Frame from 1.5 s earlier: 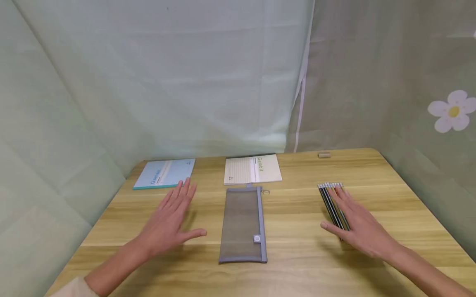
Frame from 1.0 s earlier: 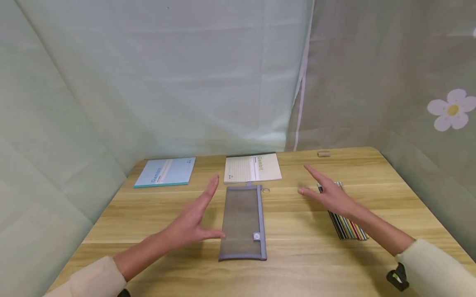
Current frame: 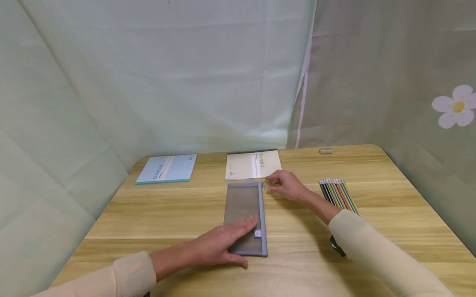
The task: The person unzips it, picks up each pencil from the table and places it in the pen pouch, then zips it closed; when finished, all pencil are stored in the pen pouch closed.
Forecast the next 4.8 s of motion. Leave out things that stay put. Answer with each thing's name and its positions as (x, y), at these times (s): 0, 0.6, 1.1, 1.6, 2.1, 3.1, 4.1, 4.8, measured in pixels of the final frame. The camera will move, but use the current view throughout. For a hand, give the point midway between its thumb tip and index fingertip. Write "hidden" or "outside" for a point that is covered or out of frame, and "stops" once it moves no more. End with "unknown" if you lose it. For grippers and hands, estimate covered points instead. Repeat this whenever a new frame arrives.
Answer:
gray mesh zipper pen pouch: (245, 218) (246, 218) (246, 218) (245, 217) (244, 216) (248, 199) (253, 204) (259, 207)
left hand: (245, 243) (246, 243) (247, 242) (247, 242) (245, 245) (227, 222) (215, 200) (217, 199)
right hand: (258, 185) (252, 185) (253, 185) (253, 184) (255, 184) (265, 185) (287, 185) (291, 192)

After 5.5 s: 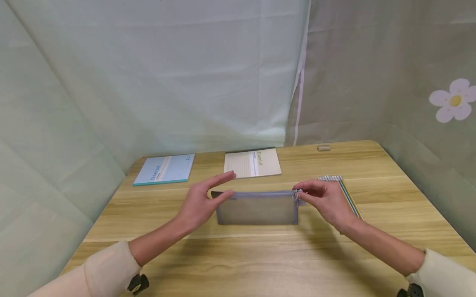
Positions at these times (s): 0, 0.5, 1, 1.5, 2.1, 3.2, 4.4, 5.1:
gray mesh zipper pen pouch: (257, 208) (260, 210) (255, 207) (255, 205) (254, 206) (266, 205) (267, 205) (267, 210)
left hand: (227, 185) (271, 194) (290, 198) (290, 197) (280, 193) (231, 195) (206, 211) (212, 231)
right hand: (288, 193) (289, 195) (290, 194) (290, 195) (288, 196) (298, 197) (305, 204) (301, 222)

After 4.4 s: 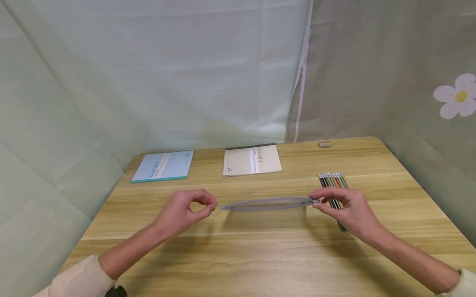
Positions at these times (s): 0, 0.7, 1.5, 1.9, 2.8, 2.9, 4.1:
left hand: (206, 209) (212, 229) (215, 231) (232, 212) (258, 218) stops
right hand: (306, 202) (302, 220) (303, 227) (302, 227) (302, 224) (300, 222) (291, 212)

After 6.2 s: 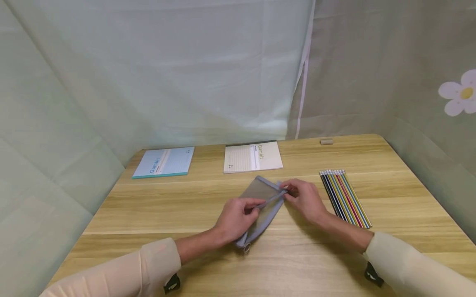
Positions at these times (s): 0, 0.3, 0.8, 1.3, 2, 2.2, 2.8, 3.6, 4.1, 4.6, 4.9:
gray mesh zipper pen pouch: (258, 210) (258, 210) (255, 206) (253, 205) (252, 205) stops
yellow pencil: (357, 198) (357, 198) (357, 198) (357, 198) (357, 198) (357, 198) (357, 198) (360, 197) (361, 197) (360, 184) (352, 183)
left hand: (254, 207) (251, 205) (247, 202) (245, 197) (244, 198) (242, 198) (240, 194) stops
right hand: (275, 192) (273, 189) (295, 181) (318, 176) (348, 178) (348, 180) (346, 184) (347, 186) (347, 186) (348, 176) (339, 172)

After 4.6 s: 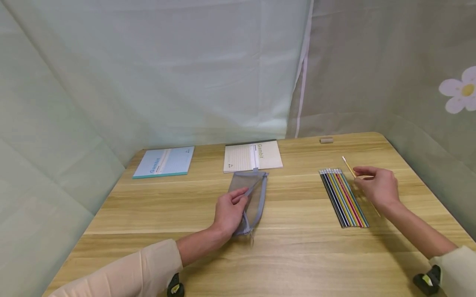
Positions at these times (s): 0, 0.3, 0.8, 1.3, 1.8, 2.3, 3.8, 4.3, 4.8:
yellow pencil: (359, 183) (351, 181) (315, 185) (273, 195) (260, 198) (257, 201) (252, 205) stops
right hand: (347, 175) (338, 171) (304, 172) (268, 182) (255, 189) (250, 194) (250, 192) (252, 195) (251, 197)

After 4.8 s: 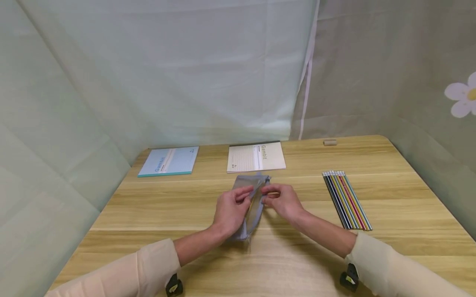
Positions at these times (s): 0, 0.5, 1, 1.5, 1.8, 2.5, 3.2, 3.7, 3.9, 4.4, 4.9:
right hand: (254, 198) (256, 199) (260, 196) (257, 192) (262, 187) (314, 172) (353, 185) (349, 192) stops

